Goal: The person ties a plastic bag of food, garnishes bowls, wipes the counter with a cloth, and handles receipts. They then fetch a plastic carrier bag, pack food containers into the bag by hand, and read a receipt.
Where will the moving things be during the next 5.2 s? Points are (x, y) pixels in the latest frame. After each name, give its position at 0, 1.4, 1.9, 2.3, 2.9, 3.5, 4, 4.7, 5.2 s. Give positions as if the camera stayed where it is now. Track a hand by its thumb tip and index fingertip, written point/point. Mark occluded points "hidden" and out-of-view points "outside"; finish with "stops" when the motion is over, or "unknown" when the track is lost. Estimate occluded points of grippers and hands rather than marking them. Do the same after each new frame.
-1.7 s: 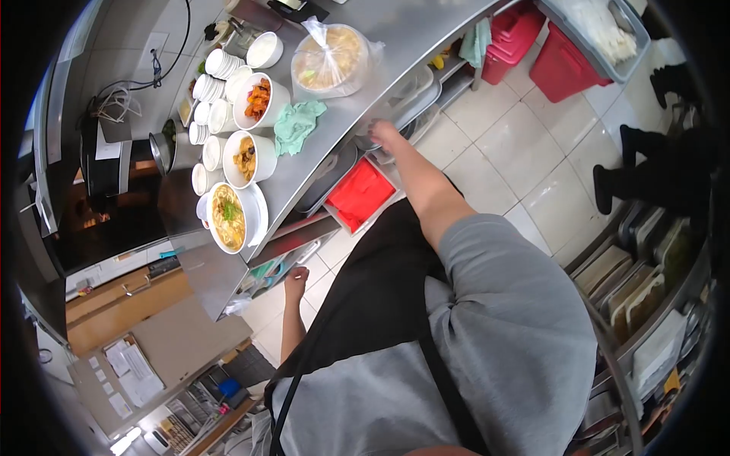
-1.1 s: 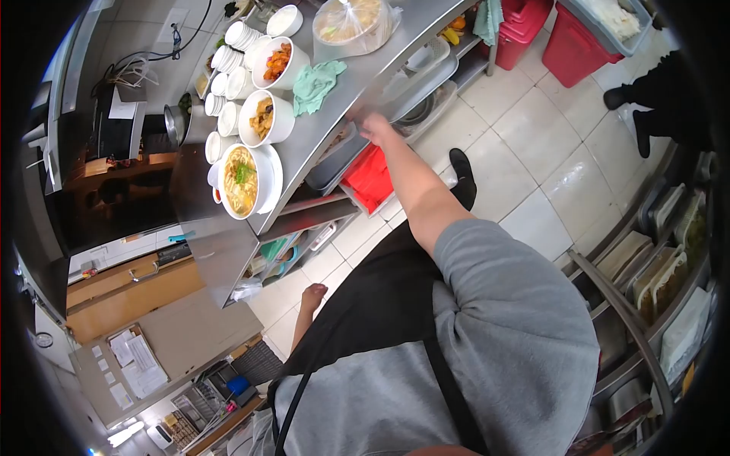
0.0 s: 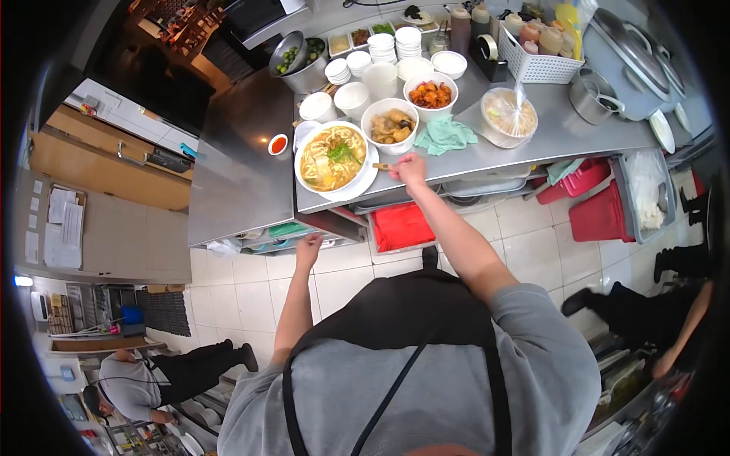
white bowl of noodle soup: (332, 157) (301, 193) (237, 200) (218, 170) (210, 143) stops
white underplate: (351, 180) (331, 201) (262, 207) (236, 177) (227, 148) stops
wooden-handled serving spoon: (382, 166) (343, 189) (265, 183) (249, 150) (235, 124) stops
left hand: (321, 237)/(319, 237) (266, 195)/(284, 187) (214, 209)/(228, 204) (201, 188)/(211, 178) (198, 158)/(205, 156) (235, 273)/(242, 275) (278, 282)/(282, 285) (229, 240)/(230, 242) (229, 152)/(223, 146)
right hand: (392, 165)/(399, 162) (332, 186)/(333, 175) (254, 184)/(256, 179) (234, 169)/(230, 156) (329, 95)/(328, 77) outside outside outside outside

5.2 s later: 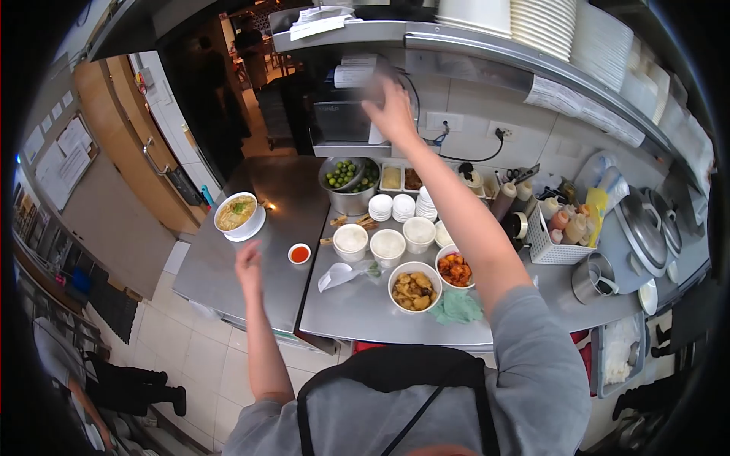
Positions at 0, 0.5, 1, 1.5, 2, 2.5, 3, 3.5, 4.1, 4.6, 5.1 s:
white order ticket: (355, 75) (347, 156) (476, 161) (637, 158) (639, 142) (642, 141) (642, 141) hidden hidden hidden hidden
white order ticket: hidden hidden hidden hidden hidden hidden (490, 202) (538, 297) hidden hidden hidden
white order ticket: hidden hidden hidden hidden hidden hidden (488, 172) (536, 342) hidden hidden hidden
left hand: (259, 254)/(256, 244) (301, 164)/(339, 154) (415, 150)/(416, 132) (457, 149)/(454, 140) (364, 81)/(356, 76) (333, 46)/(321, 41) (470, 212)/(459, 205) (542, 300)/(548, 296) unknown
right hand: (368, 102)/(378, 78) (358, 150)/(351, 134) (506, 175)/(489, 155) (639, 168)/(642, 158) (645, 151)/(650, 146) (630, 172)/(631, 165) (525, 247)/(545, 213) (535, 354)/(537, 340) unknown

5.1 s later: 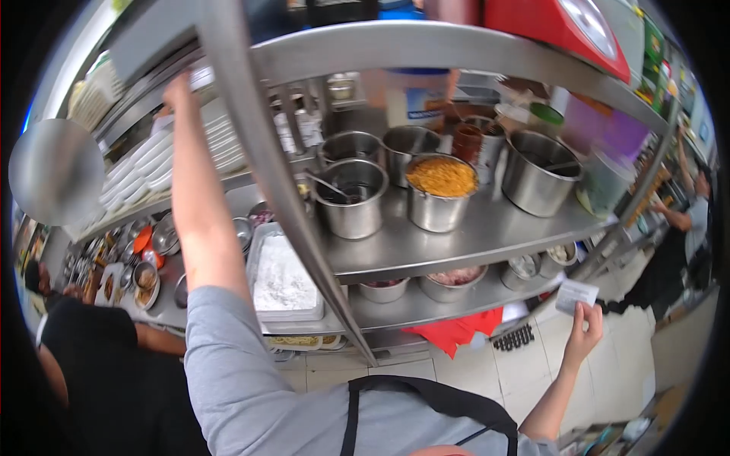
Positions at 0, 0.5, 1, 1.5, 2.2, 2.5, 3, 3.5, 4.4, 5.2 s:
white order ticket: (576, 298) (625, 312) (617, 330) (678, 259) hidden hidden hidden hidden hidden hidden
left hand: (189, 76)/(182, 80) (510, 326)/(499, 282) (612, 321)/(611, 320) (638, 281)/(637, 279) (645, 300)/(644, 300) (650, 321)/(648, 322) (627, 399)/(625, 402) outside unknown
right hand: (581, 306)/(581, 305) (624, 323)/(631, 311) (622, 335)/(623, 327) (677, 268)/(679, 262) (674, 288)/(675, 285) (623, 406)/(624, 405) outside outside unknown

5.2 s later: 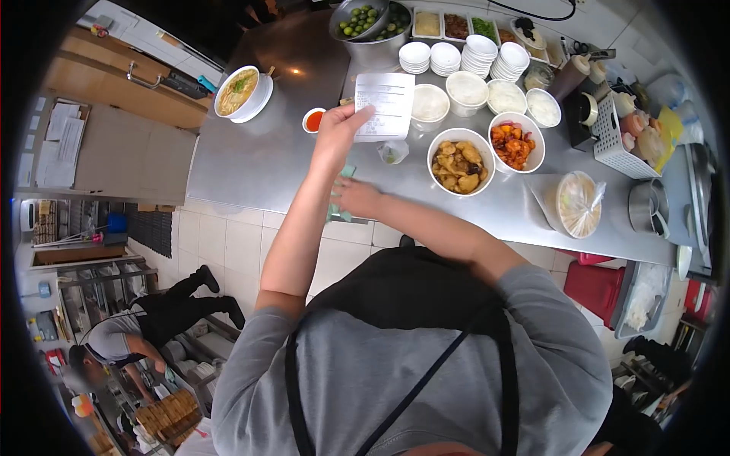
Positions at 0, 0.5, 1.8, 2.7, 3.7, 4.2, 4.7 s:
green wiping cloth: (341, 194) (497, 226) (555, 243) (550, 253) (553, 194) (477, 231) (443, 202)
food tub tied in clear plastic bag: (575, 204) (575, 204) (575, 194) (573, 164) stops
long printed receipt: (383, 107) (407, 108) (415, 106) stops
left hand: (373, 109)/(380, 108) (401, 104)/(400, 108) (563, 185)/(563, 173) (562, 170)/(555, 153) (456, 278)/(456, 271) (347, 330)/(350, 324) (307, 297)/(310, 293)
right hand: (347, 208)/(333, 196) (511, 248)/(505, 236) (575, 268)/(570, 256) (593, 268)/(591, 257) (552, 226)/(553, 210) (500, 271)/(488, 266) (441, 242)/(425, 234)

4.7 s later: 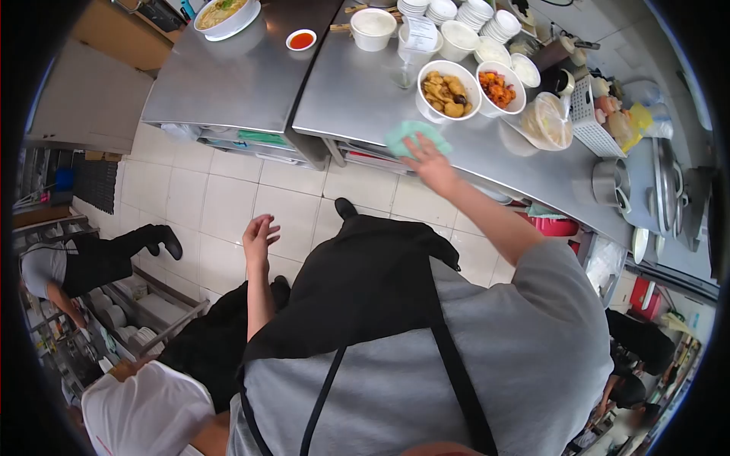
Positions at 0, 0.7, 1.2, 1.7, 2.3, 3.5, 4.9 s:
green wiping cloth: (415, 140) (255, 92) (204, 68) (213, 67) stops
wooden door with narrow window: (125, 40) (125, 40) (125, 40) (87, 36) hidden (62, 94) (95, 68)
pink plastic drawer: hidden hidden hidden hidden hidden (104, 21) (142, 15)
left hand: (265, 221)/(269, 217) (210, 270)/(214, 273) (129, 213)/(131, 213) (113, 216)/(115, 220) (116, 202)/(118, 205) (94, 106)/(96, 107) unknown
right hand: (420, 167)/(404, 157) (228, 106)/(220, 100) (158, 78)/(162, 70) (112, 13)/outside (85, 54)/(90, 45) (114, 23)/(114, 23) (143, 9)/(142, 14)

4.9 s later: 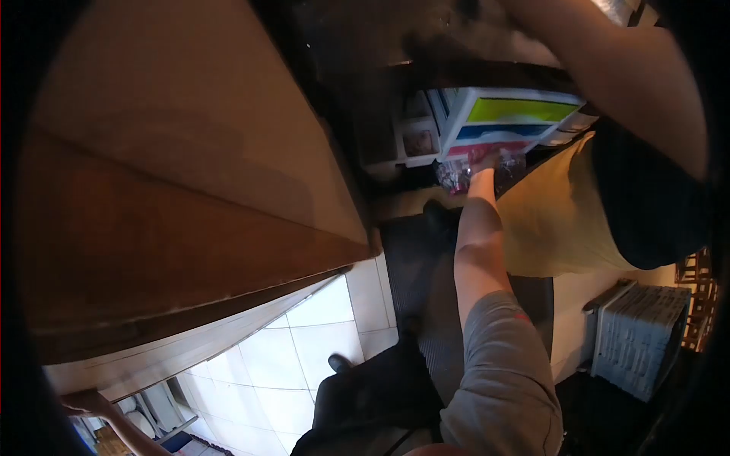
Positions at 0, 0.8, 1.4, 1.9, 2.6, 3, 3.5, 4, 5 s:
wooden door with narrow window: (194, 348) (165, 370) (192, 353) (149, 366) (185, 180) (185, 180) (185, 180) hidden hidden
pink plastic drawer: (481, 163) (496, 166) (496, 166) (488, 161) hidden hidden hidden hidden hidden
white plastic carrier bag: hidden (486, 158) (450, 280) (419, 186) outside hidden hidden outside hidden
right hand: (501, 148)/(487, 143) (489, 149)/(492, 149) (467, 276)/(472, 268) (454, 178)/(454, 181) unknown

